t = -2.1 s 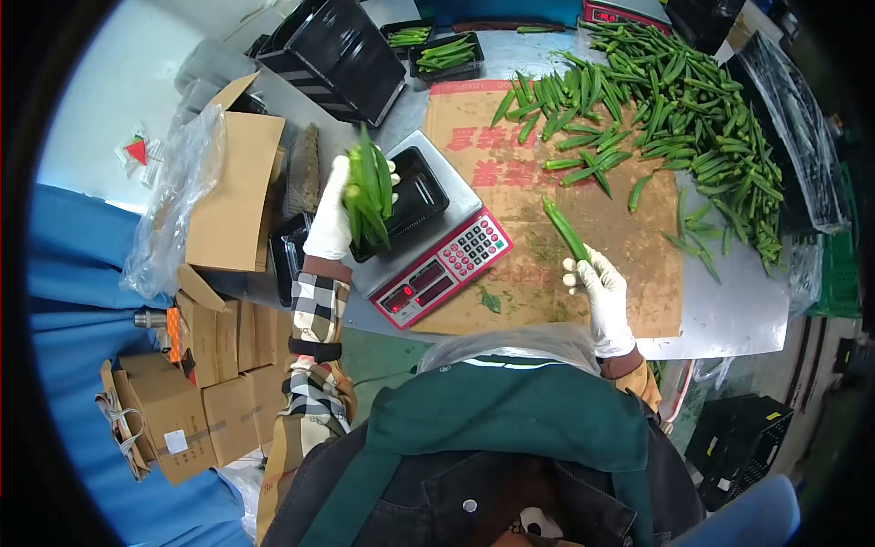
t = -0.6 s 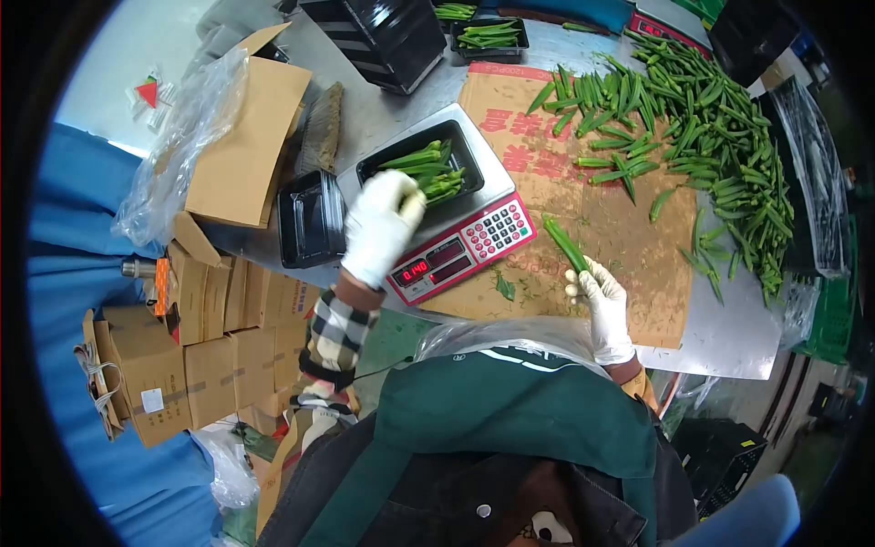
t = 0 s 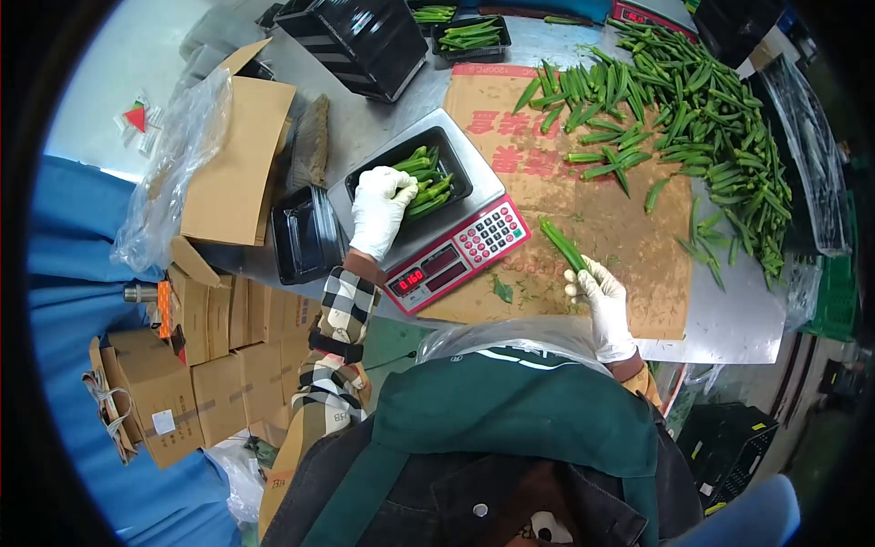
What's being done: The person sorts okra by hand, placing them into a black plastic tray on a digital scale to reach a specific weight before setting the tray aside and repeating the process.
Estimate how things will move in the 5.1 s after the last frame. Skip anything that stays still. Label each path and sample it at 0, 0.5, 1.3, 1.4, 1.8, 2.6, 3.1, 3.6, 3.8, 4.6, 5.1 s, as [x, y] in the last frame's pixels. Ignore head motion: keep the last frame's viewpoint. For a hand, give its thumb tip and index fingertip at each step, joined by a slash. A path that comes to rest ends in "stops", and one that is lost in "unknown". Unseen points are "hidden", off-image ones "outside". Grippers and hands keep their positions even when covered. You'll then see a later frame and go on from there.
bunch of green okra: [424, 183] [408, 191] [408, 191] [408, 191] [408, 191] [467, 74] [466, 34] [483, 40] [500, 38] [473, 10] [473, 10]
single okra pod: [563, 246] [548, 239] [427, 174] [427, 174] [427, 174] [484, 59] [477, 22] [493, 27] [513, 29] hidden hidden
black plastic tray: [413, 182] [413, 182] [413, 182] [413, 182] [411, 184] [469, 72] [467, 35] [484, 40] [501, 37] [474, 13] [474, 13]
left hand: [414, 186]/[409, 183] [254, 245]/[263, 249] [269, 284]/[261, 279] [271, 268]/[268, 263] [353, 212]/[344, 205] [425, 84]/[430, 86] [443, 46]/[437, 48] [478, 63]/[469, 65] [490, 58]/[477, 60] [409, 63]/[398, 46] [326, 240]/[324, 243]
right hand: [582, 273]/[579, 257] [566, 261]/[560, 245] [551, 254]/[550, 242] [568, 284]/[565, 275] [581, 286]/[575, 287] [582, 280]/[578, 290] [584, 286]/[579, 296] [584, 268]/[581, 281] [588, 262]/[585, 276] [586, 267]/[580, 283] [572, 272]/[565, 287]

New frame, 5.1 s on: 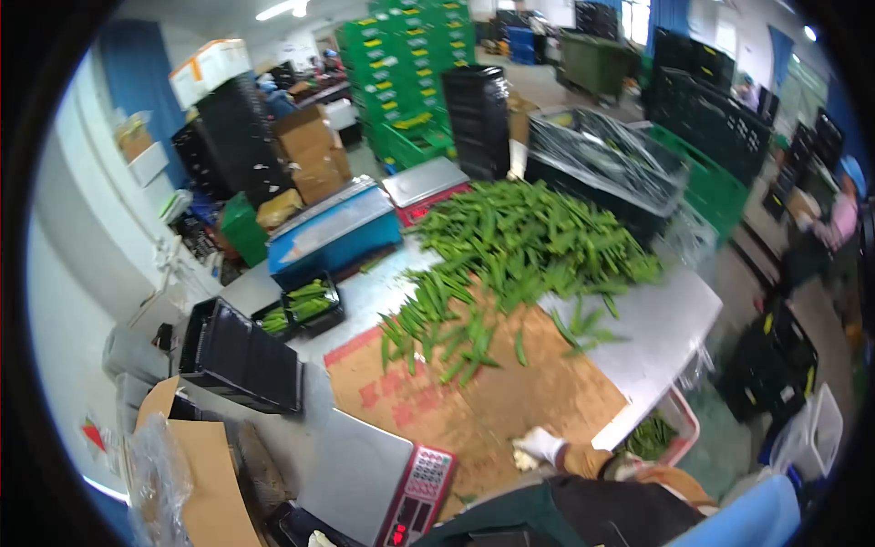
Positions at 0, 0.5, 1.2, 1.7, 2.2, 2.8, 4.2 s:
black plastic tray: [301, 528] [323, 505] [358, 467] [329, 479] stops
heap of loose okra: [574, 249] [574, 249] [574, 249] [594, 270] [590, 275] [570, 265] [503, 397]

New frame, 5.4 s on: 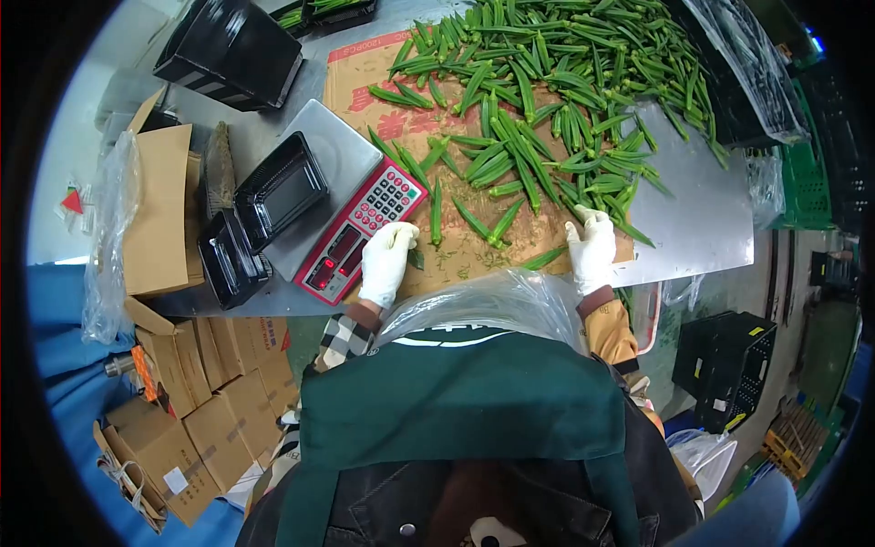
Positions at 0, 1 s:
single okra pod: [544, 257] [564, 240]
left hand: [412, 234]/[415, 229] [583, 268]/[590, 247]
right hand: [569, 226]/[576, 214] [585, 269]/[576, 249]

